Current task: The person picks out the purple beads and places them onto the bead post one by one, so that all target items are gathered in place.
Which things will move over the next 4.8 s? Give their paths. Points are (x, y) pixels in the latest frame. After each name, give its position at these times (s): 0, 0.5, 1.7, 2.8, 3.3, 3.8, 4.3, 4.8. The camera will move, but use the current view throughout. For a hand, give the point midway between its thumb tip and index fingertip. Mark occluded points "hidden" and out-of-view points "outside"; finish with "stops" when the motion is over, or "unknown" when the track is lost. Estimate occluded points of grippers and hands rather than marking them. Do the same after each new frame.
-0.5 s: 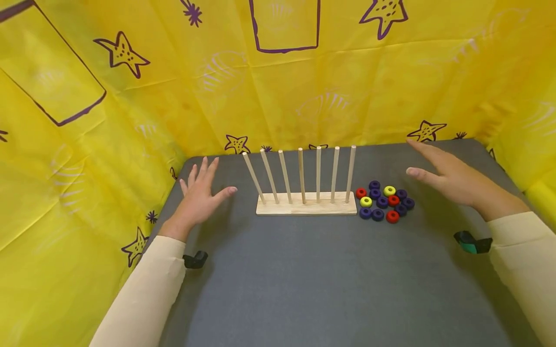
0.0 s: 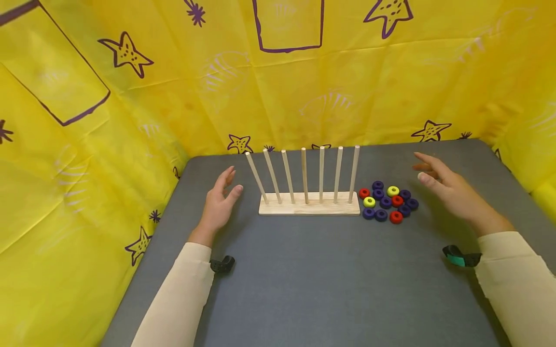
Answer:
purple bead: (412, 204) (412, 204) (413, 198) (418, 192) (415, 188) (408, 185) (398, 182) (388, 175)
left hand: (233, 175) (242, 172) (260, 186) stops
right hand: (419, 164) (414, 177) (410, 194) (416, 188) (414, 187) (407, 184) (395, 184) (385, 177)

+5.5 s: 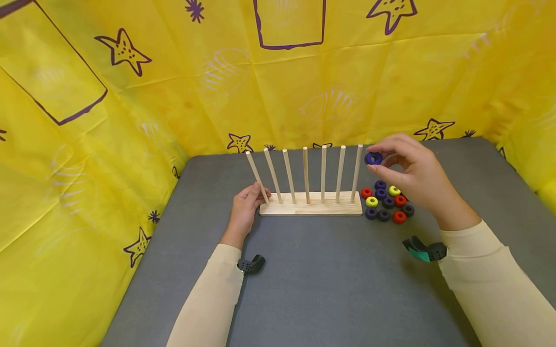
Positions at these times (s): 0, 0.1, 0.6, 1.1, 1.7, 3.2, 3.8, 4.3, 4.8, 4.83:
purple bead: (374, 158) (371, 156) (358, 147) (349, 145) (346, 144) (337, 200) stops
right hand: (370, 162) (366, 160) (353, 151) (343, 147) (340, 145) (341, 145) (349, 142) (361, 146) (378, 145) (379, 146)

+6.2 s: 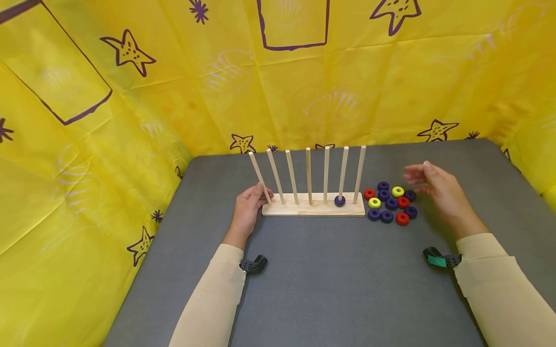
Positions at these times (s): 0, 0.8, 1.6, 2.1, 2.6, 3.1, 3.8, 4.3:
purple bead: (410, 196) (410, 196) (411, 194) (411, 194) (412, 190) (410, 187) (406, 184) (404, 183)
right hand: (412, 167) (410, 185) (406, 193) (405, 193) (405, 188) (405, 187) (403, 185) (401, 183)

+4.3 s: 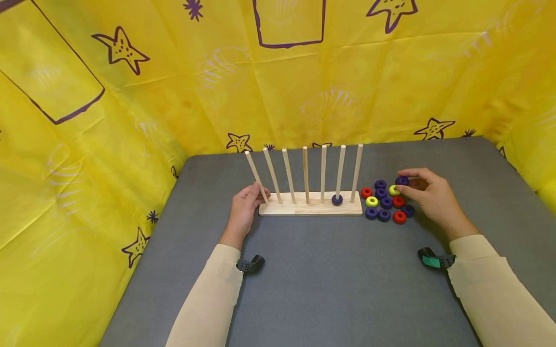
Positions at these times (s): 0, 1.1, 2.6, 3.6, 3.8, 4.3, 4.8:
purple bead: (401, 181) (385, 180) (368, 152) (350, 143) stops
right hand: (398, 181) (381, 181) (365, 155) (346, 144) (344, 145) stops

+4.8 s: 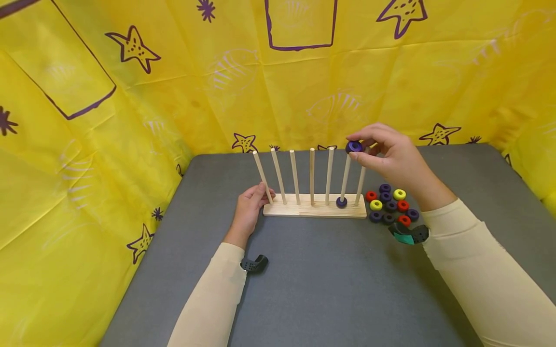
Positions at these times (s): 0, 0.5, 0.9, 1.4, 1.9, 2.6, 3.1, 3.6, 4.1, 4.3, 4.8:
purple bead: (354, 147) (351, 148) (350, 149) (350, 151) (347, 160) (343, 198) stops
right hand: (348, 148) (346, 148) (345, 149) (345, 152) (347, 152) (352, 148) (368, 139) (384, 147) (395, 157) (400, 160) (409, 169)

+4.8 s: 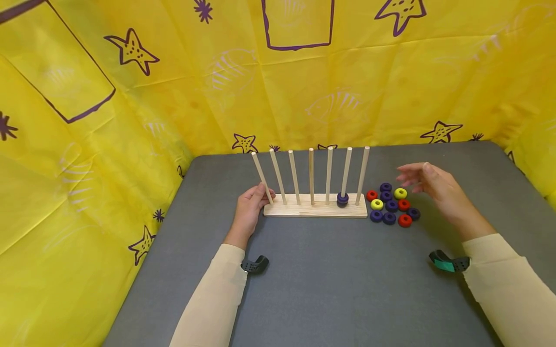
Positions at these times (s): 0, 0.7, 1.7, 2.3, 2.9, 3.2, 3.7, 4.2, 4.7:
right hand: (409, 168) (416, 179) (413, 200) (412, 204) stops

